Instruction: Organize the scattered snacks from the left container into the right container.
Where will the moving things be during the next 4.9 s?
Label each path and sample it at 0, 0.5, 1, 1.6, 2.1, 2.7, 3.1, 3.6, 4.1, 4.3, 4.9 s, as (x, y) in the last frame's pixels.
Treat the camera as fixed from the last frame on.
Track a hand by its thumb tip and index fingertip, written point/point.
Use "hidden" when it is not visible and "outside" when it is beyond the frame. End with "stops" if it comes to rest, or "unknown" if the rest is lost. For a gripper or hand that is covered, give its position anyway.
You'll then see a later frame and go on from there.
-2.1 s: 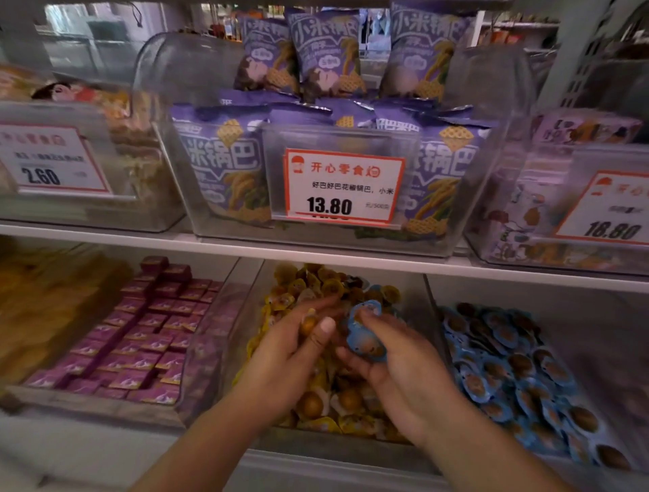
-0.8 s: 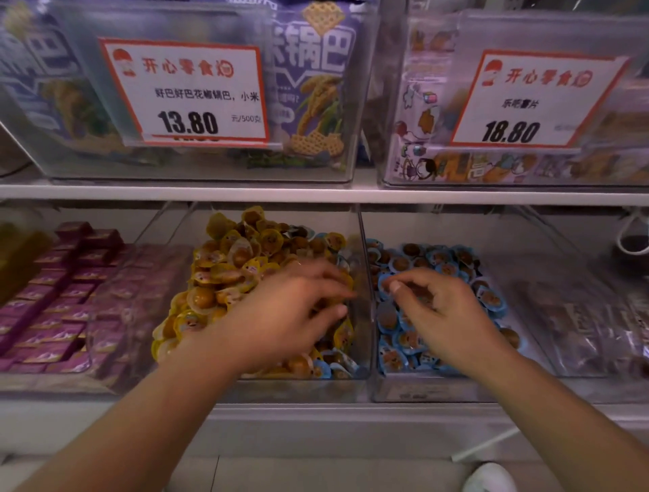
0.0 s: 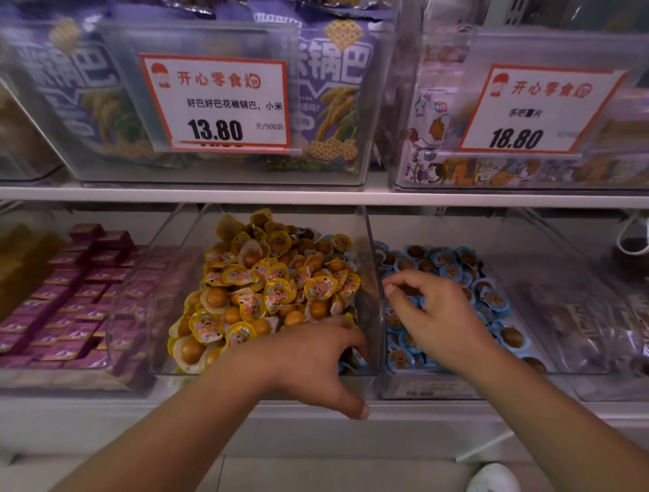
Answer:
bunch of blue egg snack packs: (351, 358) (346, 351) (284, 253) (267, 244) (308, 272) (442, 258) (395, 254) hidden hidden hidden hidden
bunch of blue egg snack packs: hidden hidden hidden hidden hidden hidden hidden hidden hidden (338, 357) (348, 330)
left hand: (371, 408)/(371, 355) (371, 390)/(371, 357) (282, 232)/(300, 238) (263, 237)/(264, 223) (328, 286)/(325, 240) (357, 294)/(364, 268) (345, 315)/(344, 271) (320, 275)/(312, 273) (352, 374)/(356, 324) (335, 321)/(332, 291) (360, 339)/(365, 308)
right hand: (386, 286)/(376, 288) (386, 286)/(374, 286) (357, 241)/(339, 233) (288, 270)/(266, 270) (330, 236)/(294, 243) (439, 238)/(435, 241) (400, 241)/(390, 238) (357, 284)/(355, 237) (358, 279)/(364, 234) stops

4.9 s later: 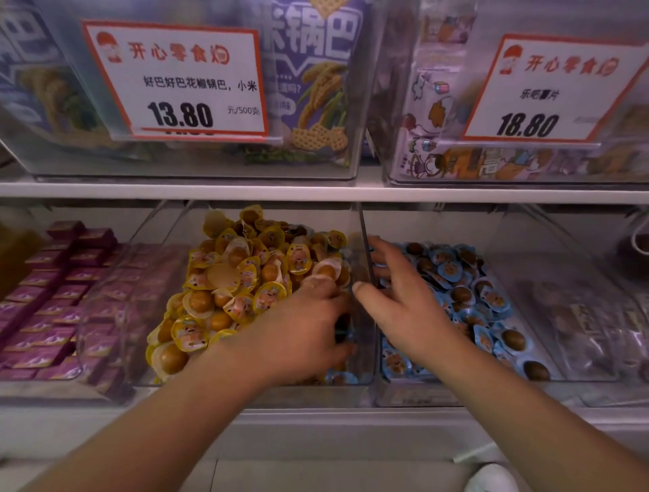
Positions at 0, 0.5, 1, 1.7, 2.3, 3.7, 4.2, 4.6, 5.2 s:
bunch of blue egg snack packs: (342, 333) (346, 337) (346, 335) (345, 321) (261, 280) (225, 267) (225, 297) (238, 285) (374, 282)
blue egg snack pack: hidden hidden hidden hidden (299, 376) (299, 376) (257, 374) (286, 372) (394, 285)
left hand: (354, 344)/(359, 310) (355, 370)/(357, 297) (357, 379)/(355, 311) (357, 360)/(358, 326) (252, 244)/(262, 256) (232, 262)/(242, 238) (251, 302)/(258, 304) (253, 257)/(274, 260) (383, 281)/(396, 229)
right hand: (356, 282)/(360, 233) (355, 280)/(362, 231) (357, 282)/(361, 232) (353, 281)/(357, 233) (294, 251)/(254, 261) (279, 320)/(279, 302) (260, 353)/(255, 355) (261, 397)/(271, 375) (384, 239)/(340, 241)

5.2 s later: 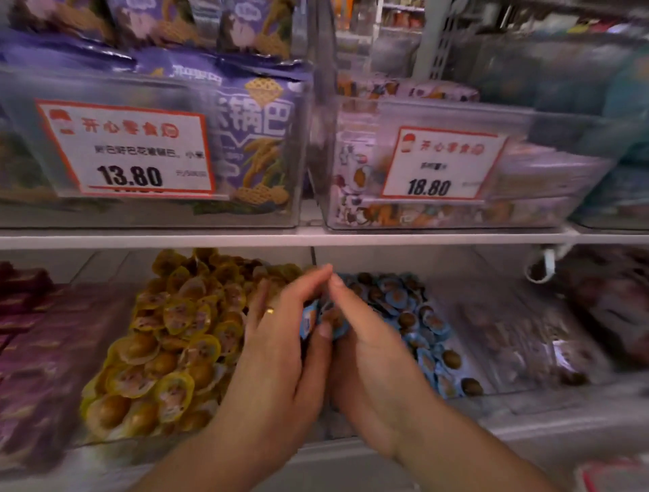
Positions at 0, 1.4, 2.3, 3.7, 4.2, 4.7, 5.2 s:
bunch of blue egg snack packs: hidden (299, 402) (300, 396) (223, 330) (344, 283) (377, 299) hidden
yellow egg snack pack: hidden hidden hidden hidden (331, 302) (338, 354) (343, 393)
left hand: (326, 318)/(336, 269) (304, 409)/(297, 364) (308, 406)/(299, 352) (245, 324)/(243, 266) (252, 324)/(260, 304) (271, 327)/(282, 309) (225, 327)/(236, 317)
right hand: (325, 279)/(288, 281) (306, 337)/(301, 288) (305, 338)/(300, 288) (217, 303)/(200, 292) (332, 277)/(326, 265) (372, 305)/(361, 286) (339, 399)/(344, 405)

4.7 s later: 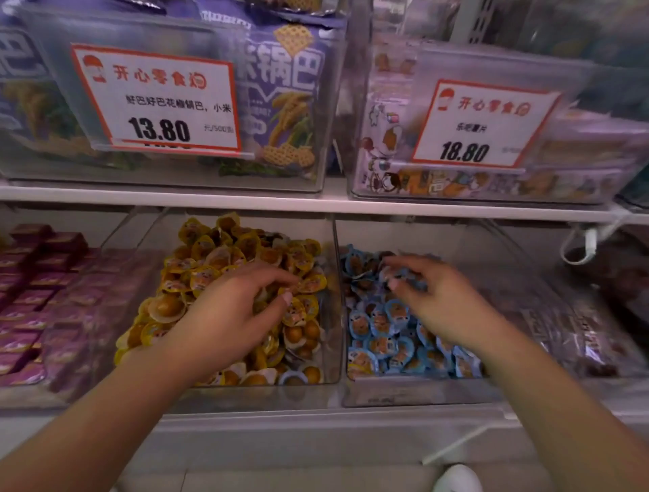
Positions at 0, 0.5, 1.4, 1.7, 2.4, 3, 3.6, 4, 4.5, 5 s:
yellow egg snack pack: (356, 325) (359, 365) hidden hidden hidden hidden hidden hidden hidden hidden
bunch of blue egg snack packs: hidden hidden hidden hidden hidden hidden hidden hidden (208, 351) (182, 284)
left hand: (290, 295)/(302, 279) (246, 292)/(257, 284) (84, 339)/(75, 288) (98, 327)/(106, 289) (113, 327)/(124, 282) (113, 327)/(131, 291) (108, 328)/(132, 290) (108, 329)/(127, 292) (147, 325)/(165, 312) (178, 288)/(174, 266)
right hand: (392, 281)/(381, 262) (354, 370)/(358, 376) (136, 376)/(153, 309) (202, 343)/(193, 292) (173, 367)/(166, 325) (206, 333)/(205, 325) (174, 369)/(202, 383) (136, 370)/(153, 399) (194, 356)/(178, 348) (192, 276)/(187, 262)

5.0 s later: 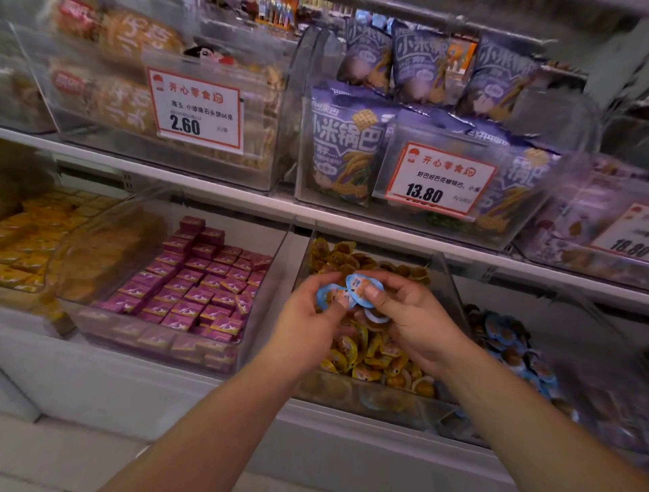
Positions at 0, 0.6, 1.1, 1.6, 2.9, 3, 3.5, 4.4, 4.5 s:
bunch of blue egg snack packs: (350, 294) (333, 316) (320, 307) (329, 322) (332, 319) (332, 319) (323, 314) (335, 312) (334, 315)
bunch of blue egg snack packs: hidden hidden hidden hidden (374, 378) (376, 378) (368, 316) (392, 356) (380, 366)
left hand: (348, 297)/(346, 279) (335, 290)/(347, 291) (324, 293)/(338, 291) (330, 312)/(347, 308) (332, 310)/(348, 306) (332, 309)/(349, 305) (329, 308)/(344, 302) (344, 314)/(355, 305) (343, 317)/(353, 309)
right hand: (362, 290)/(354, 278) (361, 298)/(344, 274) (374, 365)/(371, 382) (368, 367)/(363, 386) (347, 379)/(358, 383) (342, 375)/(352, 382) (354, 309)/(352, 304) (384, 370)/(369, 381) (377, 375)/(357, 388)

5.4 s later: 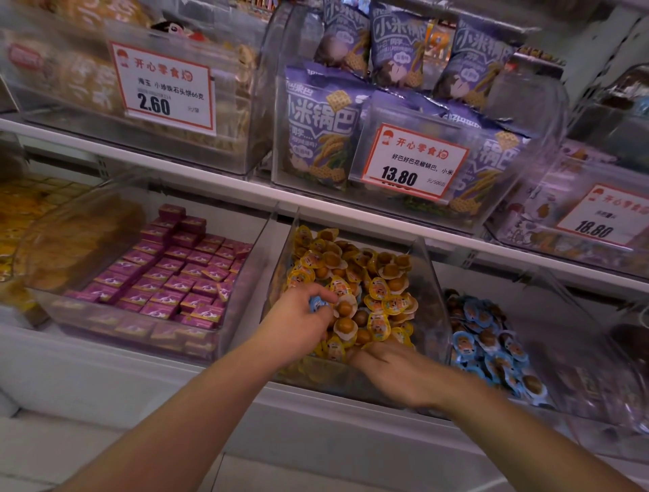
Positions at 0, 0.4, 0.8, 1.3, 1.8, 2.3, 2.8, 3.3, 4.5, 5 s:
bunch of blue egg snack packs: (318, 303) (328, 309) (372, 312) hidden hidden hidden hidden hidden hidden hidden
bunch of blue egg snack packs: (370, 354) (375, 356) (385, 325) hidden hidden hidden hidden hidden hidden hidden
left hand: (328, 303)/(340, 297) (332, 300)/(348, 295) (374, 292)/(385, 267) (461, 323)/(441, 265) (386, 286)/(394, 281) (277, 303)/(281, 281) (272, 307)/(288, 281) (273, 308)/(289, 282) (275, 309)/(289, 285) (286, 277)/(296, 262)
right hand: (346, 352)/(353, 377) (351, 382)/(349, 362) (378, 283)/(347, 282) (415, 325)/(416, 302) (557, 300)/(522, 321) (328, 321)/(305, 324) (313, 334)/(337, 360) (278, 337)/(269, 344) (276, 353)/(269, 356) (327, 284)/(322, 279)

